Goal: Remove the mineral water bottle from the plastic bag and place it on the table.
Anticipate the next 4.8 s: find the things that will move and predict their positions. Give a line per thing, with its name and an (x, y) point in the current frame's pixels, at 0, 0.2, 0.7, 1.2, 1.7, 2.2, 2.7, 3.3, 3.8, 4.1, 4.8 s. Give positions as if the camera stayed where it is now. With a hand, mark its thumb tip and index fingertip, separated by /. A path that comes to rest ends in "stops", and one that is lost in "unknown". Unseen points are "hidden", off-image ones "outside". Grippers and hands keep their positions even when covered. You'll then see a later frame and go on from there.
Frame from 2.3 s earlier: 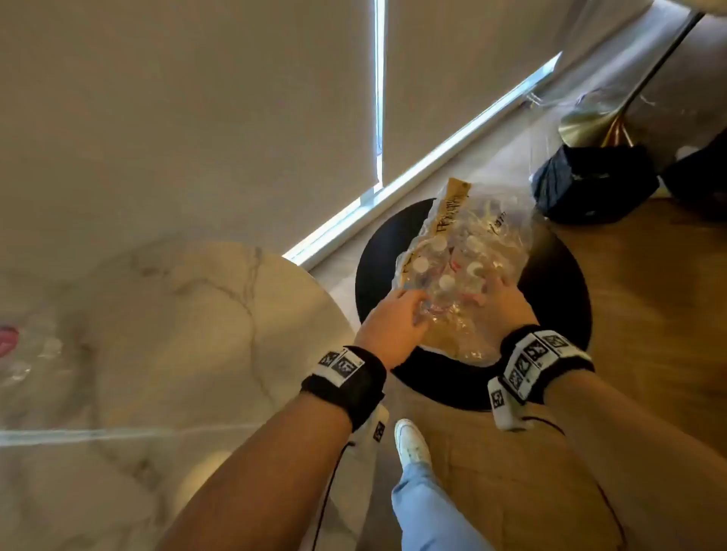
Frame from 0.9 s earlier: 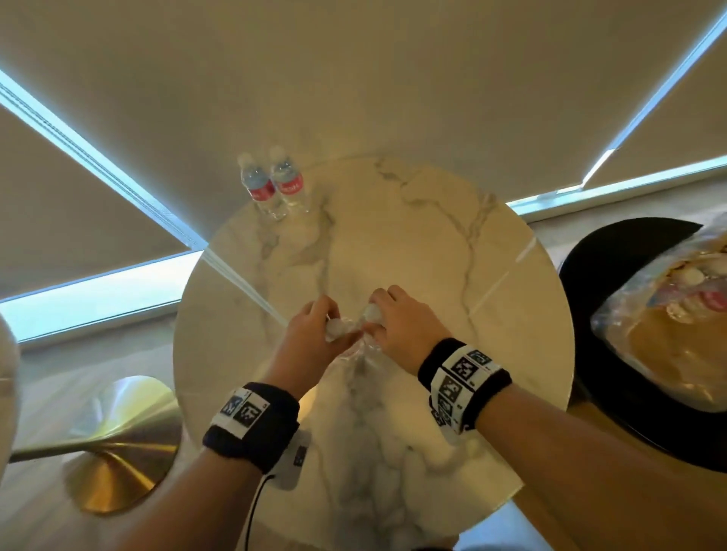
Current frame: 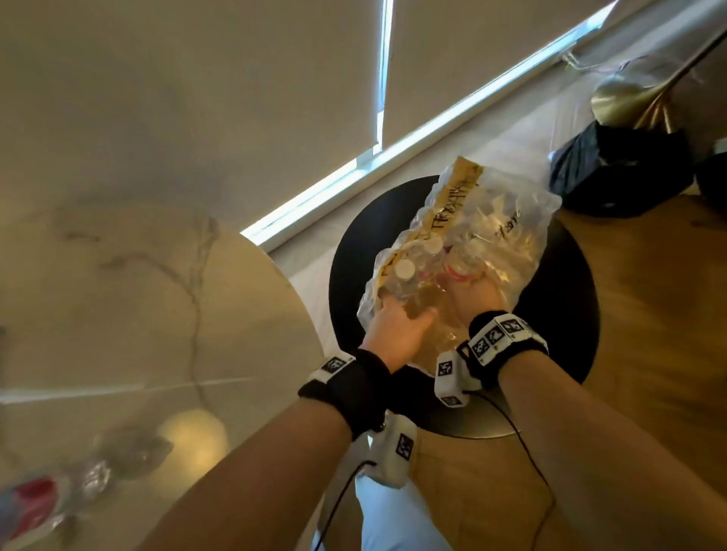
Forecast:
small water bottle with red label: (402, 284) (397, 270) (338, 358) (69, 501) (75, 498) stops
small water bottle with red label: (466, 264) (464, 258) (392, 333) (139, 473) stops
small water bottle with red label: hidden (422, 265) (422, 265) (422, 265) (422, 265) (422, 265) (438, 272) (205, 544) outside outside outside
small water bottle with red label: hidden hidden (454, 260) (454, 260) (454, 260) (463, 259) (472, 257) (264, 517) outside outside outside
left hand: (441, 307)/(416, 286) (430, 274)/(399, 258) (365, 372)/(340, 328) (88, 511)/(55, 476) outside (450, 305)/(439, 290) (447, 274)/(437, 258) outside/(211, 493) outside outside (449, 323)/(440, 316)
right hand: (444, 273)/(452, 272) (443, 264)/(452, 270) (368, 358)/(384, 312) (104, 524)/(121, 459) (235, 423)/(253, 402) (454, 281)/(459, 276) (455, 272)/(460, 270) (249, 550)/(257, 487) outside outside (456, 268)/(460, 263)

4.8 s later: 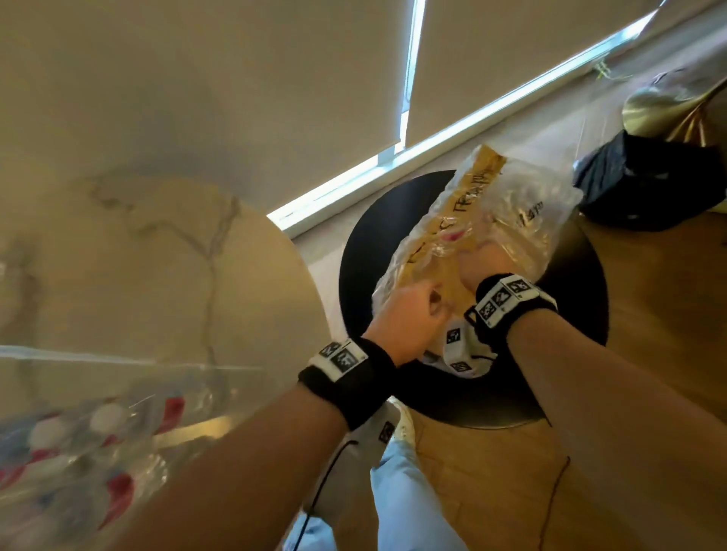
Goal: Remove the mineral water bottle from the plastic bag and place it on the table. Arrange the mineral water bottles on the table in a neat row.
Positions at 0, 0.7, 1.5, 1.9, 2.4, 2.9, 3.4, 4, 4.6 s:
small water bottle with red label: hidden (451, 249) (232, 467) (190, 451) (186, 459) stops
small water bottle with red label: (463, 236) (489, 231) (294, 407) (230, 420) (212, 418) stops
left hand: (451, 302)/(443, 297) (461, 246)/(458, 243) (246, 509)/(208, 450) (197, 470)/(158, 432) outside outside outside outside outside
right hand: (463, 254)/(468, 251) (469, 240)/(471, 242) (275, 456)/(272, 399) (216, 462)/(209, 405) outside outside outside outside outside

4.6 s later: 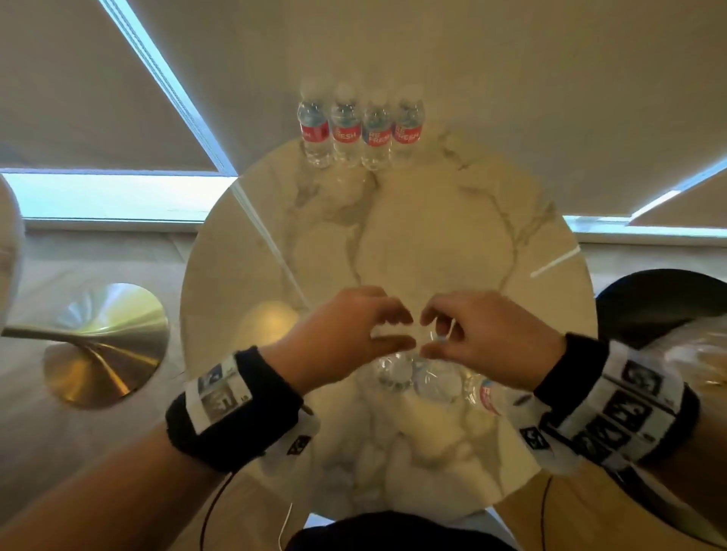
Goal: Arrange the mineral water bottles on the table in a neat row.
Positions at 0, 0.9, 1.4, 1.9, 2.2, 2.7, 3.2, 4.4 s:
small water bottle with red label: (459, 335) (459, 335) (459, 335) (459, 335) (461, 332) (426, 285) (383, 166) (370, 151)
small water bottle with red label: (393, 364) (324, 163) (313, 154) stops
small water bottle with red label: (437, 375) (361, 163) (343, 150) stops
small water bottle with red label: (491, 395) (491, 395) (491, 395) (491, 395) (494, 386) (479, 356) (427, 161) (434, 162)
left hand: (416, 346)/(413, 322) (328, 136)/(324, 121) (319, 132)/(312, 111) (409, 257)/(408, 236) (484, 360)/(484, 316) (443, 282)/(442, 259) (387, 144)/(395, 122) (523, 334)/(523, 302)
right hand: (418, 355)/(422, 327) (346, 131)/(356, 125) (330, 133)/(338, 105) (429, 273)/(441, 257) (498, 389)/(504, 358) (494, 358)/(487, 336) (428, 142)/(432, 128) (543, 364)/(544, 331)

